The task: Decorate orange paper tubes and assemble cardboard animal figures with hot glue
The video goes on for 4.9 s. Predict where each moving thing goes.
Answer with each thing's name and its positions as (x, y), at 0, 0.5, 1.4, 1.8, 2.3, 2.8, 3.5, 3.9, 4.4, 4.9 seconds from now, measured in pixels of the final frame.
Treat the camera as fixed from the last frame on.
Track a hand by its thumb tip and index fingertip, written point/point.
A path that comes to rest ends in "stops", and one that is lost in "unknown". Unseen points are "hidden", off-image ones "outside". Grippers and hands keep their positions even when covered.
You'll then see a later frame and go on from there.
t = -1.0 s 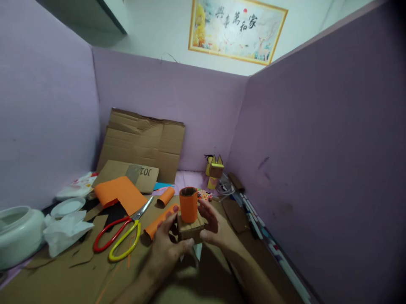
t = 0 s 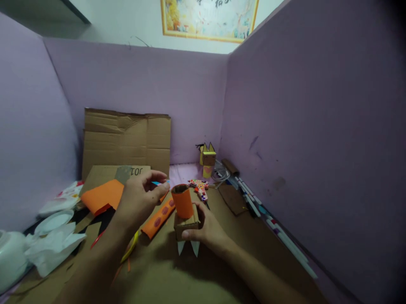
cardboard animal figure with orange tube body: (186, 220) (188, 214) (184, 221) (183, 225) (179, 233) (178, 235) stops
left hand: (170, 183)/(166, 181) (171, 178)/(167, 175) (170, 185)/(169, 185) (173, 183)/(172, 165) (180, 192)/(188, 194) (180, 193)/(185, 205) (179, 196)/(183, 211) stops
right hand: (180, 237)/(185, 207) (182, 230)/(189, 200) (180, 241)/(183, 206) (183, 242)/(179, 210) (177, 256)/(176, 216) (174, 259)/(176, 217) stops

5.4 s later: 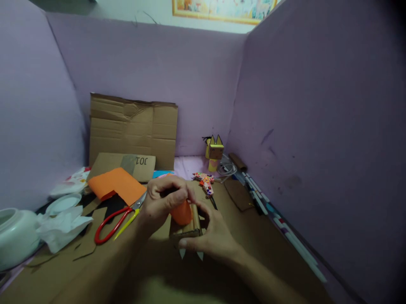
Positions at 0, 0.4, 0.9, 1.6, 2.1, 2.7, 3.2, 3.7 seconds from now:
cardboard animal figure with orange tube body: (185, 225) (201, 199) (204, 200) (207, 202) (207, 206) (202, 210) (197, 196) (185, 192)
left hand: (185, 193)/(191, 200) (179, 179)/(181, 175) unknown
right hand: (179, 246)/(183, 205) (212, 198)/(204, 187) (220, 197)/(232, 176) (217, 191)/(210, 182) (213, 196)/(209, 185) (204, 203)/(203, 188) (198, 183)/(197, 176) (176, 181)/(185, 175)

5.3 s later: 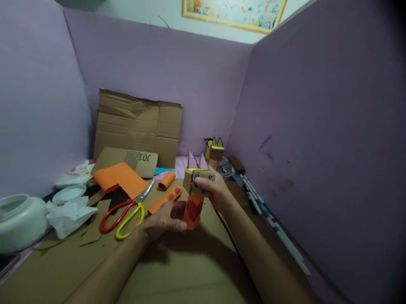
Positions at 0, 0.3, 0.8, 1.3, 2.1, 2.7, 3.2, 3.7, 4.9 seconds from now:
cardboard animal figure with orange tube body: (197, 193) (195, 194) (191, 194) (197, 190) (192, 189) (192, 189) (185, 203) (175, 192) (161, 184)
colorful patterned hot glue gun: (200, 180) (200, 180) (200, 180) (200, 180) (200, 180) (200, 180) (200, 180) (200, 180) (210, 172)
left hand: (188, 227)/(197, 214) (192, 230)/(195, 222) (190, 226)/(188, 225) (177, 194)/(176, 185) (183, 212)/(179, 192) (180, 193)/(175, 182) (179, 201)/(183, 184) (170, 191)/(171, 175) (154, 189)/(151, 167)
right hand: (195, 180)/(196, 172) (189, 183)/(194, 176) (184, 188)/(191, 178) (199, 168)/(195, 173) (192, 176)/(195, 174) (198, 171)/(195, 172) (188, 176)/(180, 186) (203, 169)/(192, 183) (205, 188)/(206, 191)

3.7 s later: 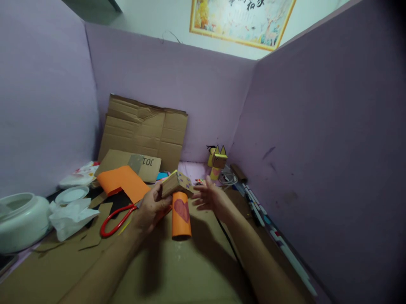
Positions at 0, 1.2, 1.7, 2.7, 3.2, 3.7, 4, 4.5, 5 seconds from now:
cardboard animal figure with orange tube body: (180, 198) (165, 190) (170, 196) (172, 198) stops
colorful patterned hot glue gun: (200, 183) (210, 181) (196, 212) (190, 219) (195, 216) (198, 214) (198, 215) (197, 218) (199, 213)
left hand: (174, 198)/(175, 181) (159, 195)/(157, 172) (166, 198)/(162, 176) (168, 200)/(165, 177) (168, 199)/(164, 177) (168, 199)/(164, 177) (168, 199)/(164, 177) (170, 201)/(167, 178) (167, 201)/(167, 179)
right hand: (207, 177)/(196, 190) (210, 196)/(210, 199) (207, 218)/(199, 202) (211, 223)/(197, 208) (213, 220)/(200, 206) (213, 220)/(202, 203) (213, 219)/(201, 205) (210, 224)/(200, 209) (213, 218)/(202, 202)

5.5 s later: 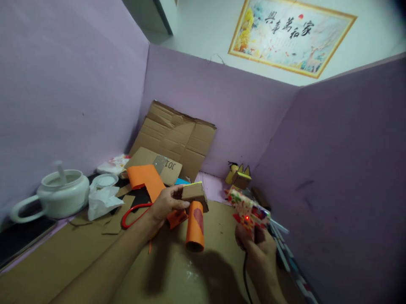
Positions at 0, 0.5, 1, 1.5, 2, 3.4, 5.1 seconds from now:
cardboard animal figure with orange tube body: (196, 208) (196, 268) (196, 268) (221, 231) (226, 218) (224, 227) (220, 228)
colorful patterned hot glue gun: (248, 209) (228, 216) (218, 210) stops
left hand: (191, 207)/(195, 191) (199, 213)/(198, 211) (196, 207)/(196, 205) (178, 182)/(177, 180) unknown
right hand: (237, 223)/(239, 224) (227, 219)/(229, 221) outside/(214, 248) (241, 238)/(218, 222) (240, 235)/(229, 207) (230, 231)/(233, 198) (225, 231)/(235, 191)

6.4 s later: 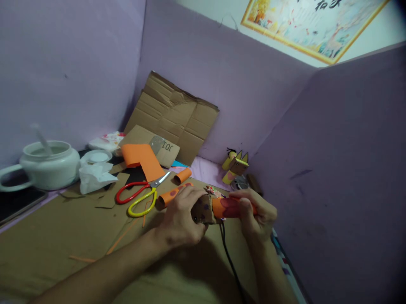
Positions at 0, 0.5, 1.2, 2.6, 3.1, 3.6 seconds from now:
cardboard animal figure with orange tube body: (213, 209) (213, 210) (212, 210) (214, 205) (208, 190) (212, 189)
left hand: (202, 220)/(210, 200) (201, 223)/(209, 203) (200, 223)/(209, 208) (209, 220)/(211, 202) (209, 210)/(214, 183) (200, 199)/(196, 163)
right hand: (239, 198)/(229, 197) (238, 199)/(229, 204) (238, 199)/(229, 206) (275, 206)/(261, 171) (210, 212)/(216, 175) (204, 206)/(212, 188)

